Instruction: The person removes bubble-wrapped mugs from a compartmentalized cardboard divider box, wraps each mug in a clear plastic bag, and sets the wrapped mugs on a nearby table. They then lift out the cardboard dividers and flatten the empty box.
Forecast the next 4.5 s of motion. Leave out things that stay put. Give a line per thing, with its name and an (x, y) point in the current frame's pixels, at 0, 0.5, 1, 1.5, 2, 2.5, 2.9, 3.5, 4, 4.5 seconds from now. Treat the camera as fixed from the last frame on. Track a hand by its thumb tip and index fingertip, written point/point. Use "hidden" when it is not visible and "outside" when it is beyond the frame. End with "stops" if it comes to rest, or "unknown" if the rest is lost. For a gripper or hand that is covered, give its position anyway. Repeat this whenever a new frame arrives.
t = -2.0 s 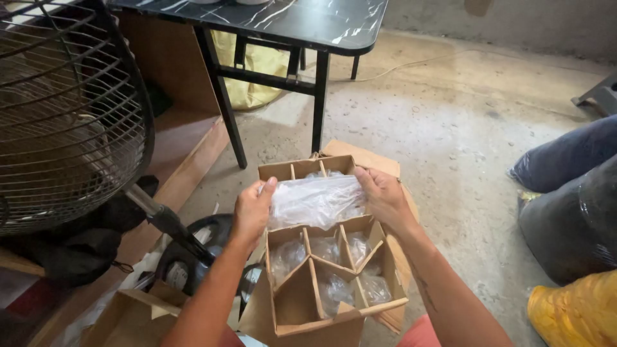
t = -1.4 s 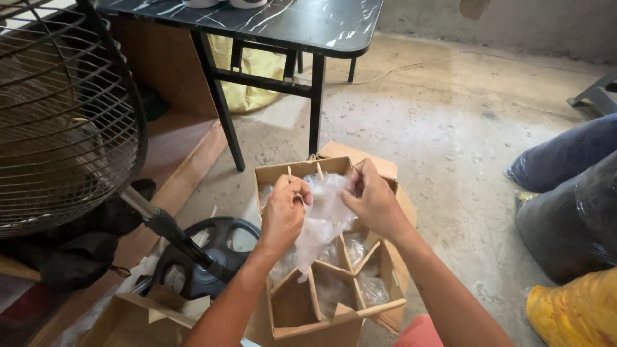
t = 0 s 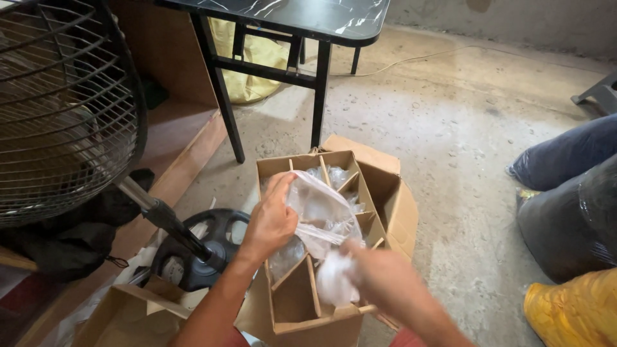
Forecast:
clear plastic bag: (323, 212) (327, 221) (334, 207) (326, 213) (330, 218) (328, 216) (335, 209) (310, 208) (315, 215) (341, 209)
crumpled clear plastic wrapper: (336, 278) (333, 191) hidden hidden hidden hidden hidden hidden hidden hidden
crumpled clear plastic wrapper: (377, 286) (377, 286) (377, 286) (377, 286) (347, 245) (318, 203) hidden hidden hidden hidden
crumpled clear plastic wrapper: (361, 249) (361, 249) (361, 249) (361, 249) hidden hidden hidden (354, 240) (348, 213) hidden
left hand: (286, 208)/(293, 173) (308, 223)/(310, 173) (306, 217)/(314, 170) (295, 212)/(297, 172) (301, 215)/(303, 174) (309, 223)/(314, 174) (307, 216)/(318, 173) (280, 213)/(279, 169) (286, 217)/(287, 176) (312, 228)/(320, 182)
right hand: (348, 273)/(347, 260) (340, 204)/(336, 193) (319, 216)/(314, 211) (375, 234)/(376, 243) (361, 277)/(356, 276) (342, 229)/(339, 222) (317, 219)/(314, 213) (358, 236)/(356, 232) (364, 224)/(363, 222) (327, 234)/(312, 223)

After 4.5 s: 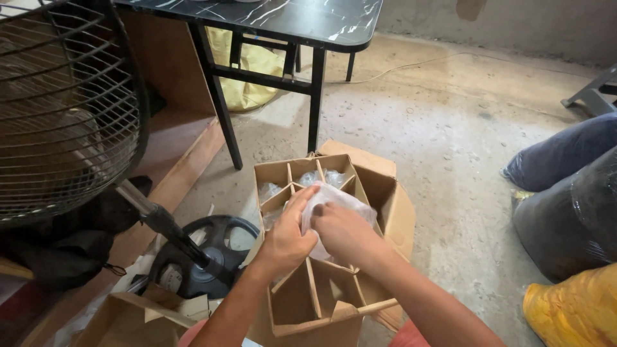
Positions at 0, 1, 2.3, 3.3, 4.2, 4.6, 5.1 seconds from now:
clear plastic bag: (337, 210) (284, 206) (308, 206) (247, 196) (284, 218) (262, 205) (260, 209)
crumpled clear plastic wrapper: (282, 263) (282, 263) (282, 263) hidden (284, 192) hidden hidden
left hand: (309, 230)/(316, 184) (257, 215)/(251, 168) (286, 225)/(289, 174) (227, 211)/(213, 165) (281, 215)/(274, 168) (280, 226)/(282, 176) (237, 220)/(232, 173)
right hand: (325, 236)/(310, 225) (311, 253)/(309, 254) (290, 215)/(289, 212) (273, 268)/(270, 266) (301, 209)/(288, 198) (288, 230)/(279, 221) (340, 197)/(341, 199)

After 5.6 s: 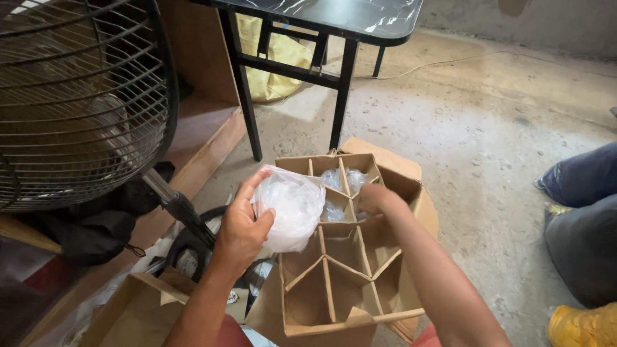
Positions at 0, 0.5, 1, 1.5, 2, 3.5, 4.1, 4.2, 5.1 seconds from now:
clear plastic bag: (289, 209) (307, 219) (317, 208) (276, 202) (282, 211) (272, 205) (258, 203) (256, 202) (346, 223)
crumpled clear plastic wrapper: (362, 212) (331, 191) hidden hidden hidden hidden hidden hidden hidden
crumpled clear plastic wrapper: (334, 212) (334, 212) (334, 212) (334, 212) hidden (271, 183) hidden hidden hidden
left hand: (273, 213)/(267, 171) (299, 216)/(300, 172) (315, 223)/(324, 179) (255, 212)/(247, 163) (261, 219)/(257, 170) (250, 196)/(236, 154) (240, 208)/(227, 161) (238, 208)/(222, 161) (333, 210)/(344, 162)
right hand: (361, 210)/(363, 212) (338, 214)/(333, 205) (318, 220)/(315, 212) (333, 194)/(325, 192) (319, 215)/(310, 206) (276, 182)/(268, 178) (284, 226)/(269, 221) (272, 216)/(270, 216) (329, 216)/(324, 210)

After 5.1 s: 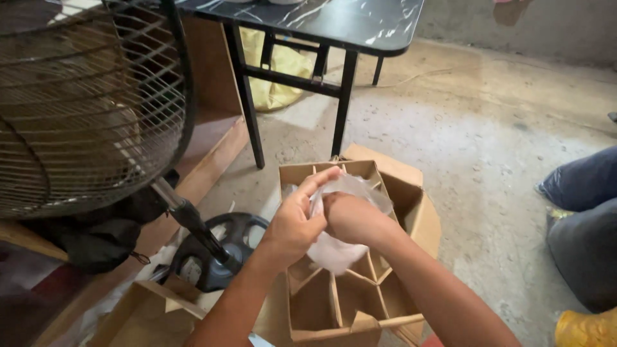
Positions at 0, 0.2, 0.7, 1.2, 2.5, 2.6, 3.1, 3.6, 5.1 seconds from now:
clear plastic bag: (339, 229) (345, 216) (297, 228) (284, 232) (316, 235) (311, 238) (306, 233) (302, 230) (326, 232)
crumpled clear plastic wrapper: (329, 184) (329, 184) (329, 184) (329, 184) (329, 184) (329, 184) (329, 174) (329, 166) hidden
left hand: (328, 217)/(339, 171) (323, 212)/(329, 169) (270, 239)/(259, 192) (258, 248)/(249, 199) (293, 235)/(289, 194) (287, 235)/(285, 194) (281, 242)/(276, 197) (275, 237)/(270, 192) (297, 238)/(295, 193)
right hand: (325, 223)/(320, 217) (323, 217)/(324, 216) (307, 167)/(301, 170) (283, 189)/(285, 187) (315, 234)/(305, 231) (329, 230)/(310, 229) (322, 183)/(325, 185) (330, 165)/(338, 168) (369, 167)/(360, 168)

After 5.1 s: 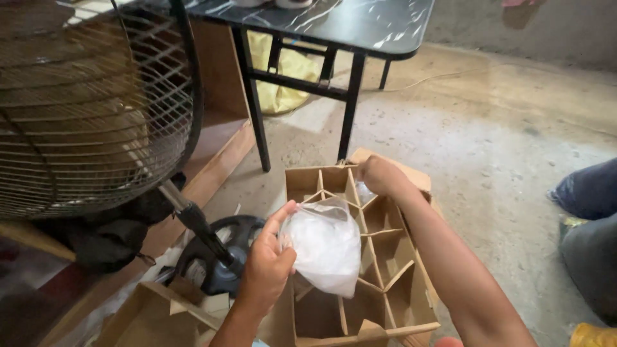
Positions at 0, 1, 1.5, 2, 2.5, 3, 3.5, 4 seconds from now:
clear plastic bag: (324, 247) (329, 245) (346, 260) (328, 251) (338, 234) (345, 264) (345, 274) (355, 265)
left hand: (294, 253)/(292, 205) (313, 253)/(322, 204) (315, 252)/(324, 208) (310, 245)/(313, 195) (304, 238)/(296, 199) (324, 251)/(318, 243) (348, 262)/(337, 253) (327, 266)/(316, 264)
right hand: (369, 177)/(359, 177) (334, 268)/(334, 263) (326, 250)/(325, 249) (345, 241)/(334, 239) (386, 244)/(388, 238) (368, 232)/(368, 230) (356, 244)/(354, 241) (408, 217)/(404, 220)

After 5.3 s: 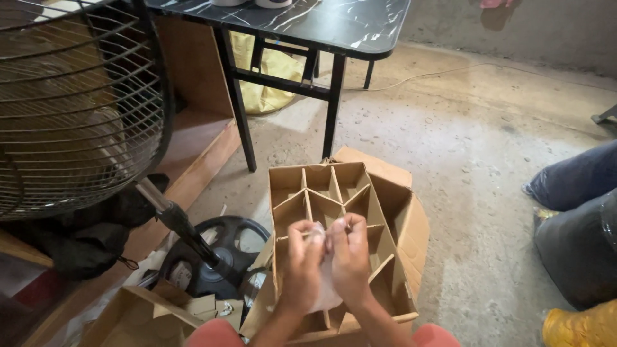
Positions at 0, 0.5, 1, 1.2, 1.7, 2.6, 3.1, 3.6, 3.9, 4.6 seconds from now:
clear plastic bag: (326, 280) (318, 284) (321, 279) (320, 281) (325, 272) (310, 279) (328, 283) (304, 260) (312, 258) (319, 246)
left hand: (315, 235)/(317, 230) (312, 235)/(310, 240) (309, 235)/(308, 237) (324, 243)/(329, 236) (323, 249)/(325, 249) (307, 232)/(308, 237) (326, 250)/(324, 246) (316, 266)/(324, 260) (324, 258)/(312, 252) (318, 243)/(322, 245)
right hand: (339, 225)/(338, 225) (336, 233)/(333, 232) (335, 233)/(341, 228) (327, 242)/(331, 240) (339, 228)/(328, 214) (323, 257)/(317, 249) (319, 250)/(323, 227) (322, 265)/(326, 254) (332, 237)/(328, 243) (337, 208)/(336, 214)

